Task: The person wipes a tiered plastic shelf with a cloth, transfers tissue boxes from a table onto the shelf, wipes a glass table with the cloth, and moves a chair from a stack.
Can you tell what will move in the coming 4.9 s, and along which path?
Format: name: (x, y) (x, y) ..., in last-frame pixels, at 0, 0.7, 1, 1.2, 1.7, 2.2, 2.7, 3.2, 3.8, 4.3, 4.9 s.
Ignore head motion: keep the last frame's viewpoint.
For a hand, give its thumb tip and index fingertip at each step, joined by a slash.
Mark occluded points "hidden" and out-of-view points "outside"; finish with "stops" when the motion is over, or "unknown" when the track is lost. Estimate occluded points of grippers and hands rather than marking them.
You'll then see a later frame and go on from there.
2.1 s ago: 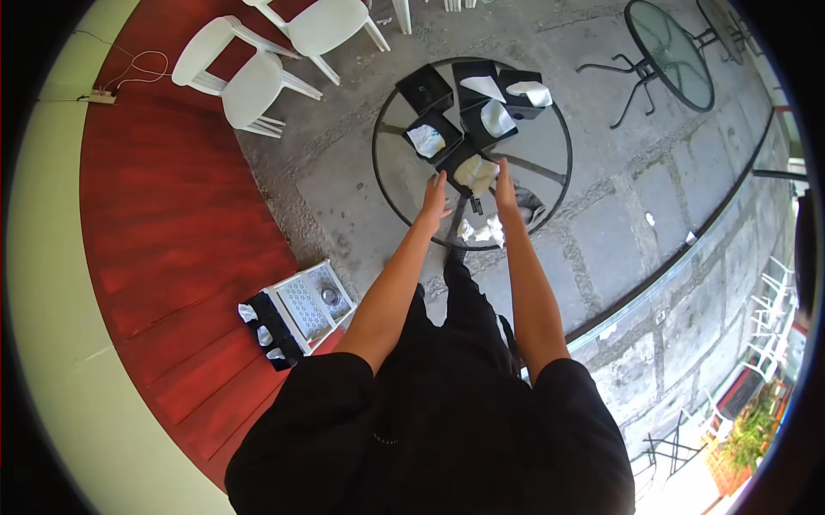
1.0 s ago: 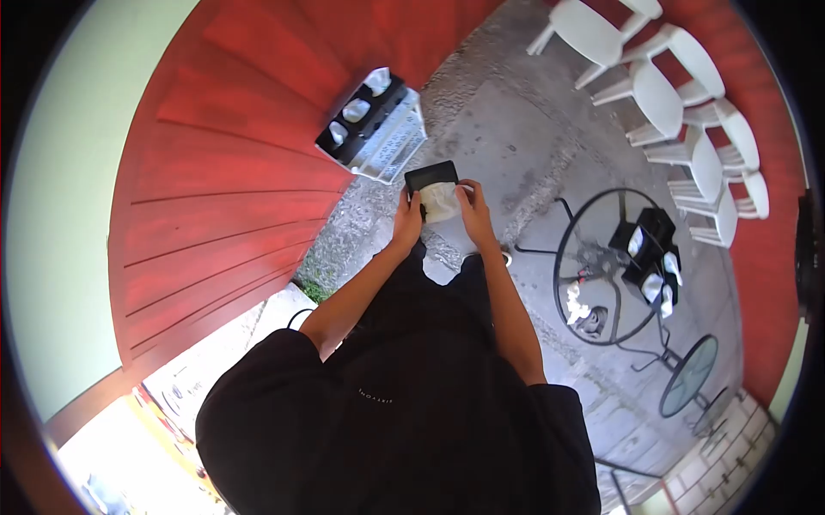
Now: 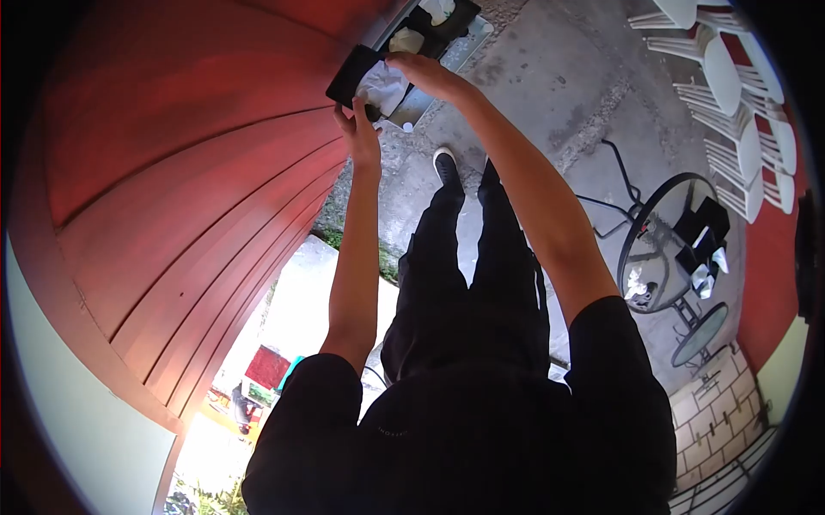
black tissue box with teal-printed tissue: (690, 229) (690, 229) (690, 229) (690, 229) (690, 229) (690, 229) (690, 229) (687, 231) (639, 156) (468, 47) (417, 45)
left hand: (355, 99)/(342, 101) (352, 100)/(343, 100) (357, 100)/(347, 101) (356, 101)/(345, 101) (391, 145)/(387, 142) (589, 246)/(591, 218) (702, 255)/(697, 233) (711, 230)/(697, 218) (654, 162)/(643, 147) (457, 63)/(448, 59) (399, 99)/(413, 95)
right hand: (387, 65)/(384, 58) (390, 64)/(381, 62) (395, 62)/(385, 60) (393, 63)/(385, 56) (512, 110)/(497, 100) (629, 266)/(617, 253) (683, 280)/(675, 265) (697, 269)/(683, 252) (671, 173)/(651, 158) (499, 10)/(487, 16) (428, 7)/(432, 21)

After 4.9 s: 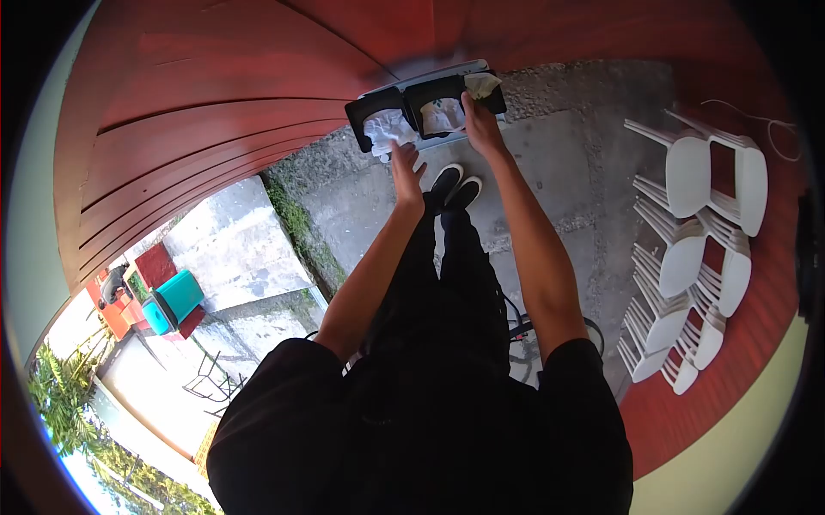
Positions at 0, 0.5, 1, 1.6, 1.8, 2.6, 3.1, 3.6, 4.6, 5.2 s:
left hand: (389, 146)/(404, 144) (350, 130)/(352, 126) (350, 131)/(350, 125) (352, 131)/(347, 125) (352, 131)/(350, 124) (352, 131)/(348, 125) (362, 159)/(365, 159) (356, 132)/(352, 126) stops
right hand: (465, 93)/(461, 101) (460, 88)/(454, 96) (462, 85)/(453, 96) (457, 88)/(455, 91) (459, 91)/(455, 95) (459, 93)/(454, 92) (469, 109)/(471, 100) stops

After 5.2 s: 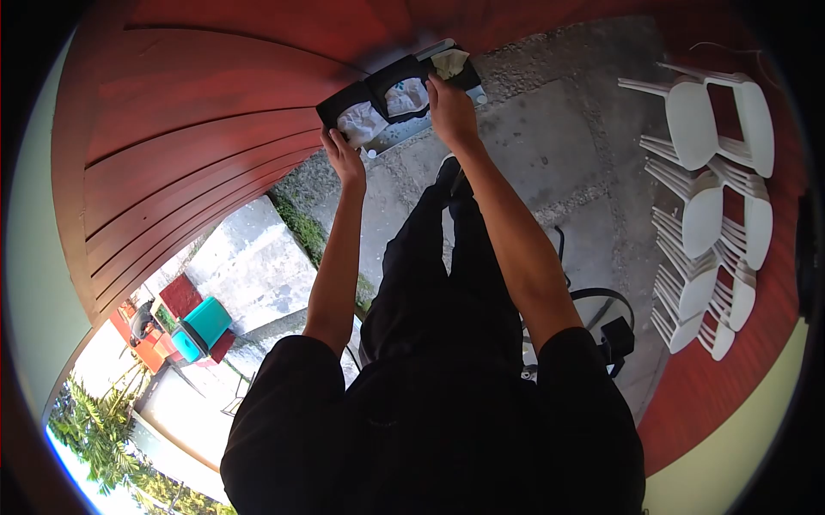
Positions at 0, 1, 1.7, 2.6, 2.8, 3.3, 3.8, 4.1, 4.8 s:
black tissue box with smooth white tissue: hidden (583, 370) (583, 370) (572, 364) (579, 350) (569, 227) (478, 73) (455, 64) (447, 67)
left hand: (332, 130)/(327, 122) (437, 190)/(436, 199) (580, 281)/(578, 273) (593, 371)/(602, 350) (587, 366)/(598, 336) (566, 240)/(550, 205) (438, 135)/(434, 128) (429, 127)/(423, 118) (439, 115)/(433, 110)
right hand: (429, 84)/(429, 77) (505, 192)/(500, 187) (578, 353)/(579, 346) (562, 373)/(563, 364) (559, 356)/(557, 347) (577, 248)/(574, 230) (507, 80)/(496, 75) (482, 64)/(476, 59) (477, 66)/(474, 60)

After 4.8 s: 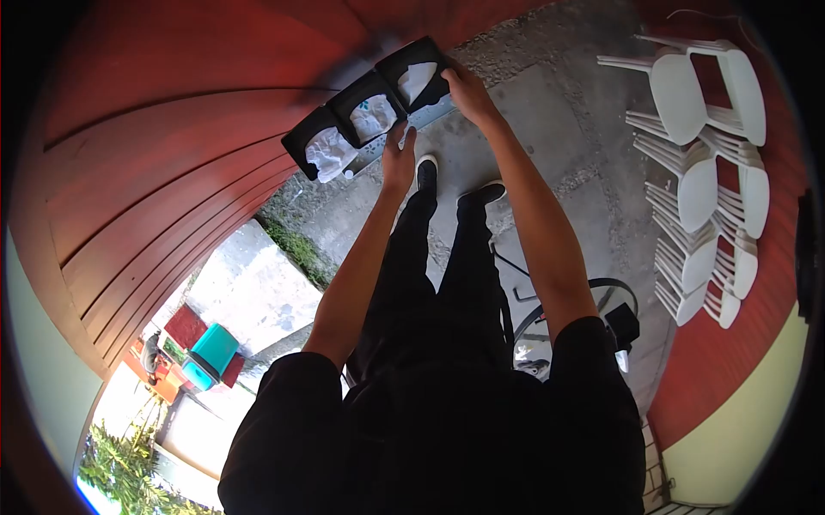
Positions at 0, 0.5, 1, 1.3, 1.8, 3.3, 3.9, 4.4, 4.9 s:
black tissue box with no tissue showing: (621, 322) (621, 322) (621, 322) (621, 322) (624, 329) (400, 147) hidden hidden (471, 201)
left hand: (411, 130)/(405, 123) (420, 139)/(420, 142) (485, 173)/(477, 182) (577, 250)/(568, 246) (629, 335)/(641, 316) (383, 153)/(371, 151) (380, 162)/(378, 164) (399, 181)/(397, 188) (566, 285)/(563, 279)
right hand: (445, 71)/(441, 64) (436, 70)/(446, 53) (546, 175)/(546, 166) (602, 291)/(599, 286) (620, 341)/(614, 335) (410, 152)/(413, 140) (375, 130)/(375, 126) (426, 162)/(429, 156) (562, 308)/(562, 304)

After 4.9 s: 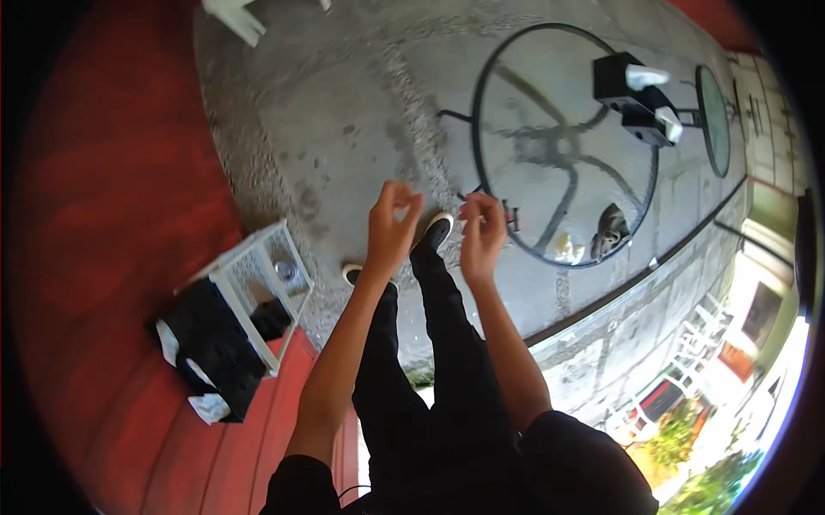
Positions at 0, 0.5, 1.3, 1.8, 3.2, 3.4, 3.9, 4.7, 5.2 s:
black tissue box with wide flat tissue: (628, 81) (628, 84) (437, 183) (287, 296) hidden hidden hidden (257, 296) (257, 296)
left hand: (421, 195)/(412, 196) (649, 90)/(613, 45) (417, 228)/(372, 196) (287, 312)/(273, 313) (280, 308)/(277, 312) (274, 315)/(273, 312) (264, 321)/(271, 313) (337, 267)/(345, 274) (643, 136)/(625, 111)
right hand: (472, 205)/(468, 200) (645, 111)/(627, 108) (465, 210)/(471, 181) (288, 291)/(292, 275) (247, 289)/(247, 281) (251, 294)/(247, 283) (255, 299)/(247, 286) (358, 260)/(355, 253) (676, 173)/(675, 171)

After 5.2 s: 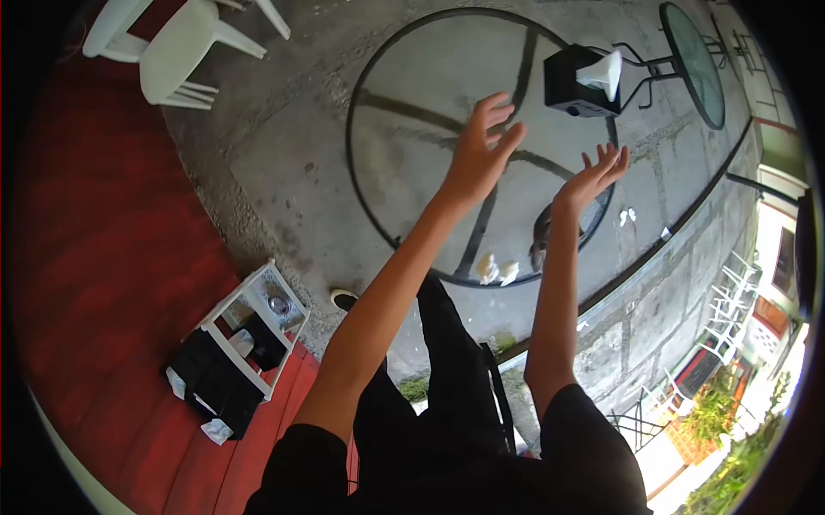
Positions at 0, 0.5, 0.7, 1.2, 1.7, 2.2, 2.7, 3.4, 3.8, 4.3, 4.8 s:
black tissue box with crumpled white tissue: (228, 417) (228, 417) (228, 417) (228, 417) (228, 417) (228, 417) (228, 417) (228, 417) (228, 417) (225, 427) (219, 433)
black tissue box with pointed white tissue: (583, 81) (557, 108) (459, 170) (270, 331) (250, 316) (246, 314) hidden hidden hidden hidden hidden
left hand: (524, 127)/(505, 98) (550, 136)/(514, 104) (442, 220)/(391, 183) (269, 353)/(263, 350) (264, 343)/(259, 345) (266, 345)/(261, 345) (263, 345)/(260, 344) (260, 343)/(257, 344) (269, 365)/(263, 363) (256, 437)/(259, 435) (243, 450)/(239, 431)
right hand: (615, 153)/(622, 147) (580, 141)/(572, 133) (501, 193)/(490, 171) (269, 327)/(272, 308) (244, 318)/(244, 303) (236, 313)/(238, 304) (238, 301)/(242, 295) (227, 325)/(228, 314) (238, 322)/(243, 314) (225, 412)/(207, 381) (210, 404)/(203, 385)

